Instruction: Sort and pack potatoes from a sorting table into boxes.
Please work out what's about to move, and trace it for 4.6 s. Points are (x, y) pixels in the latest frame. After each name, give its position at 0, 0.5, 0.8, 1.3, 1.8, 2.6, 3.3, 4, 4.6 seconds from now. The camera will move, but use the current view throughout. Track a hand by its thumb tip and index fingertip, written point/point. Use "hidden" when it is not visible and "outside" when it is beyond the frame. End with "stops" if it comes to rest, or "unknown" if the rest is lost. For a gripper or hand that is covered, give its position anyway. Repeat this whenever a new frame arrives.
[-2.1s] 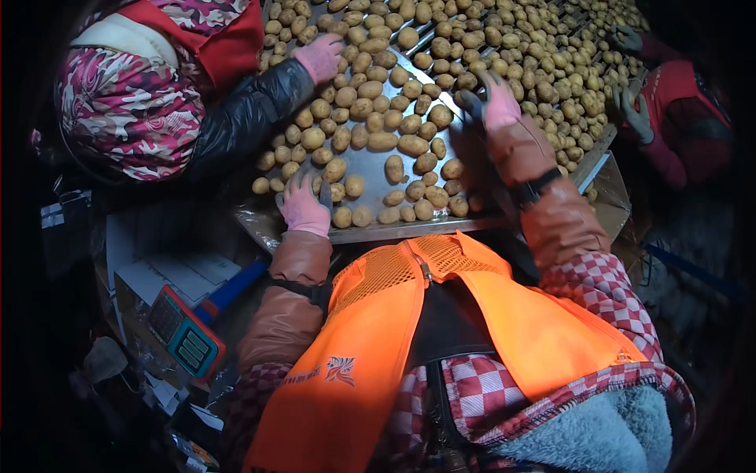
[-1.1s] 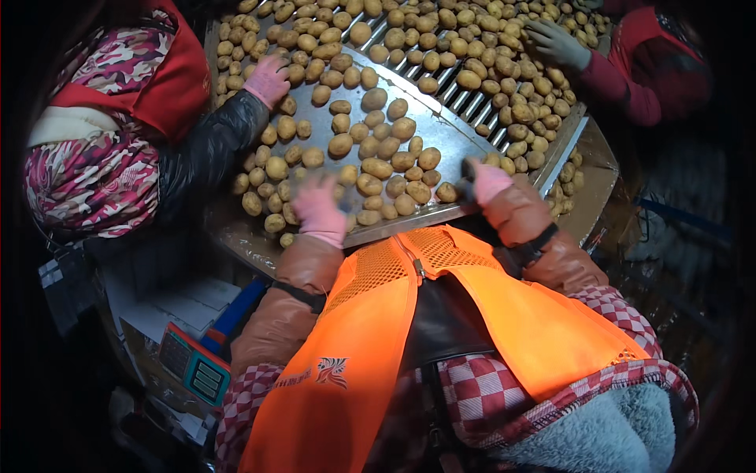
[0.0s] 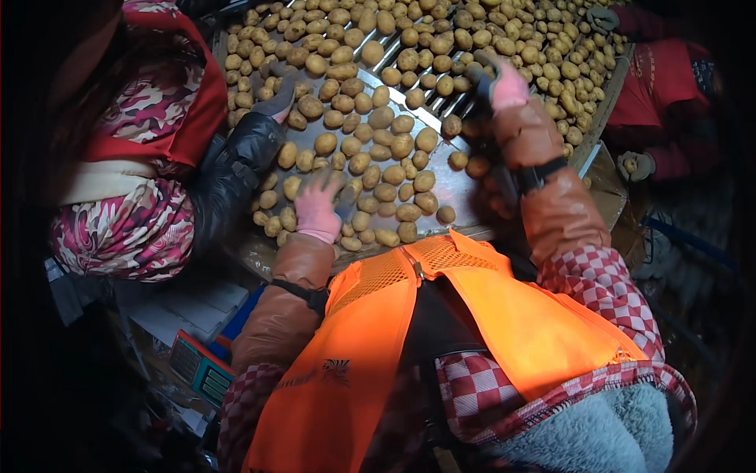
handful of small potatoes: hidden hidden hidden hidden hidden hidden (488, 201) (517, 211) (459, 218)
small oblong potato: hidden hidden hidden hidden hidden hidden hidden (359, 169) (334, 199)
left hand: (337, 204)/(342, 175) (385, 145)/(388, 116) (328, 204)/(321, 184) (401, 184)/(404, 157) (318, 216)/(319, 190) (333, 172)/(341, 153) (358, 186)/(366, 174) (350, 174)/(351, 157) (355, 182)/(357, 159)
right hand: (468, 71)/(479, 56) (417, 168)/(408, 149) (493, 145)/(492, 131) (422, 186)/(420, 163) (426, 173)/(422, 163) (480, 159)/(477, 153) (479, 181)/(472, 168) (519, 178)/(503, 169) (444, 199)/(434, 205)

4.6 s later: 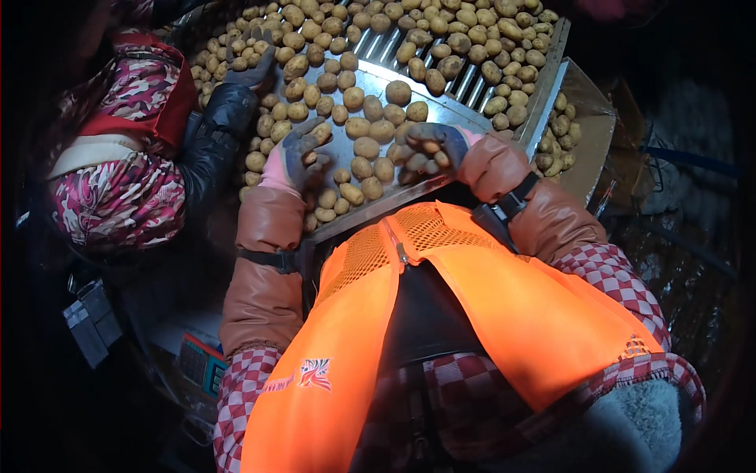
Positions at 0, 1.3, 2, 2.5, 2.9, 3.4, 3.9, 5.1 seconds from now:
elongated potato: hidden hidden hidden (466, 100) (529, 123) hidden hidden hidden
brown oval potato: hidden hidden hidden hidden hidden (415, 80) (451, 121) hidden
left hand: (326, 136)/(325, 117) (305, 83)/(278, 76) (360, 172)/(345, 149) (368, 168)/(349, 143) (408, 156)/(409, 131) (356, 171)/(345, 146) (366, 144)/(344, 121) (361, 183)/(361, 162)
right hand: (416, 137)/(408, 146) (563, 211)/(556, 214) (445, 84)/(449, 71) (458, 87)/(454, 72) (525, 112)/(519, 109) (424, 115)/(428, 99) (469, 108)/(437, 102) (350, 129)/(342, 121)

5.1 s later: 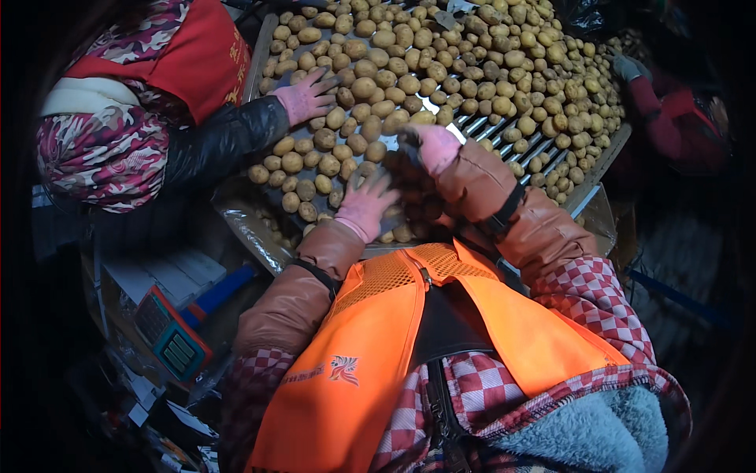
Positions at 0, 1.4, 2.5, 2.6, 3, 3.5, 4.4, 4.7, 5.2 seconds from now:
left hand: (383, 214)/(394, 192) (257, 206)/(257, 201) (364, 209)/(365, 183) (345, 207)/(343, 182) (335, 113)/(337, 91) (340, 186)/(338, 156) (299, 154)/(298, 133) (314, 161)/(323, 130) (385, 220)/(392, 192)
right hand: (407, 151)/(400, 140) (543, 167)/(534, 156) (419, 197)/(410, 178) (457, 191)/(461, 167) (419, 218)/(422, 187) (467, 200)/(467, 180) (407, 162)/(393, 143) (461, 176)/(456, 156) (459, 196)/(457, 177)

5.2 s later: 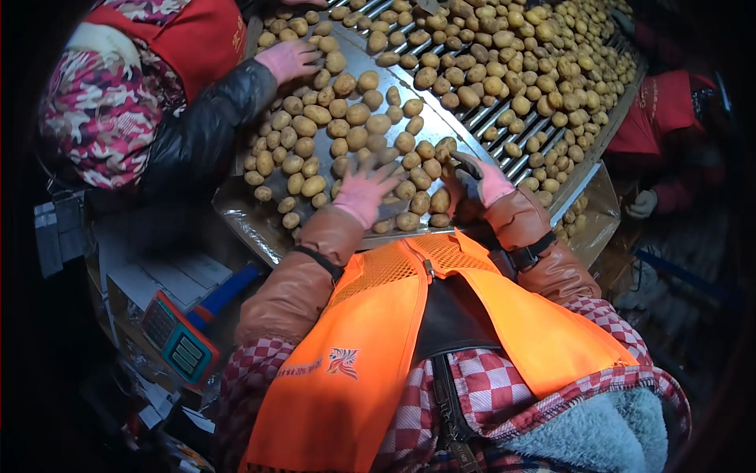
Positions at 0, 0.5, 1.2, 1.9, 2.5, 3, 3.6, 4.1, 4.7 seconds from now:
large yellow potato: hidden hidden hidden hidden (448, 153) (419, 151) (420, 140) hidden hidden
large oval potato: hidden hidden hidden hidden (461, 175) (500, 155) hidden hidden hidden
left hand: (392, 202)/(396, 174) (311, 141)/(302, 126) (340, 212)/(345, 190) (323, 134)/(328, 120) (372, 161)/(382, 131) (378, 194)/(384, 162) (399, 209)/(407, 184) (316, 132)/(317, 122) (360, 192)/(363, 167)
right hand: (462, 174)/(458, 156) (421, 191)/(420, 168) (426, 139)/(421, 124) (414, 173)/(407, 160) (475, 222)/(474, 222) (493, 162)/(492, 152) (539, 196)/(527, 195) (428, 193)/(421, 181) (466, 172)/(462, 163)

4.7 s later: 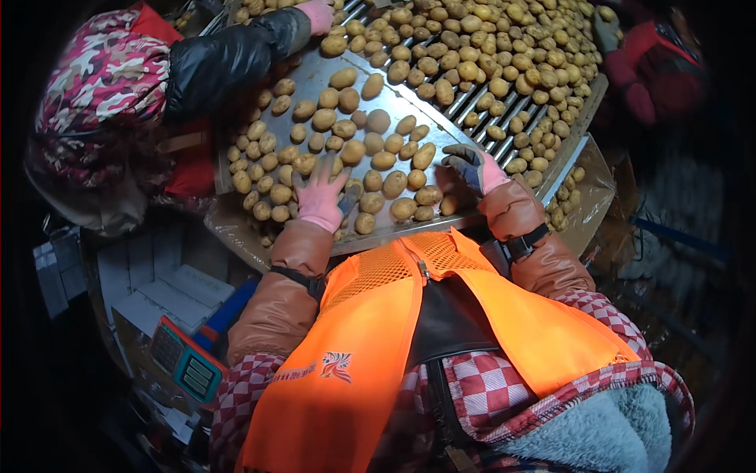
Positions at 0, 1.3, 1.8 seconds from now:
left hand: (346, 194)/(345, 168) (282, 130)/(266, 122) (290, 248)/(277, 233)
right hand: (449, 161)/(445, 152) (405, 136)/(396, 124) (411, 137)/(402, 128)

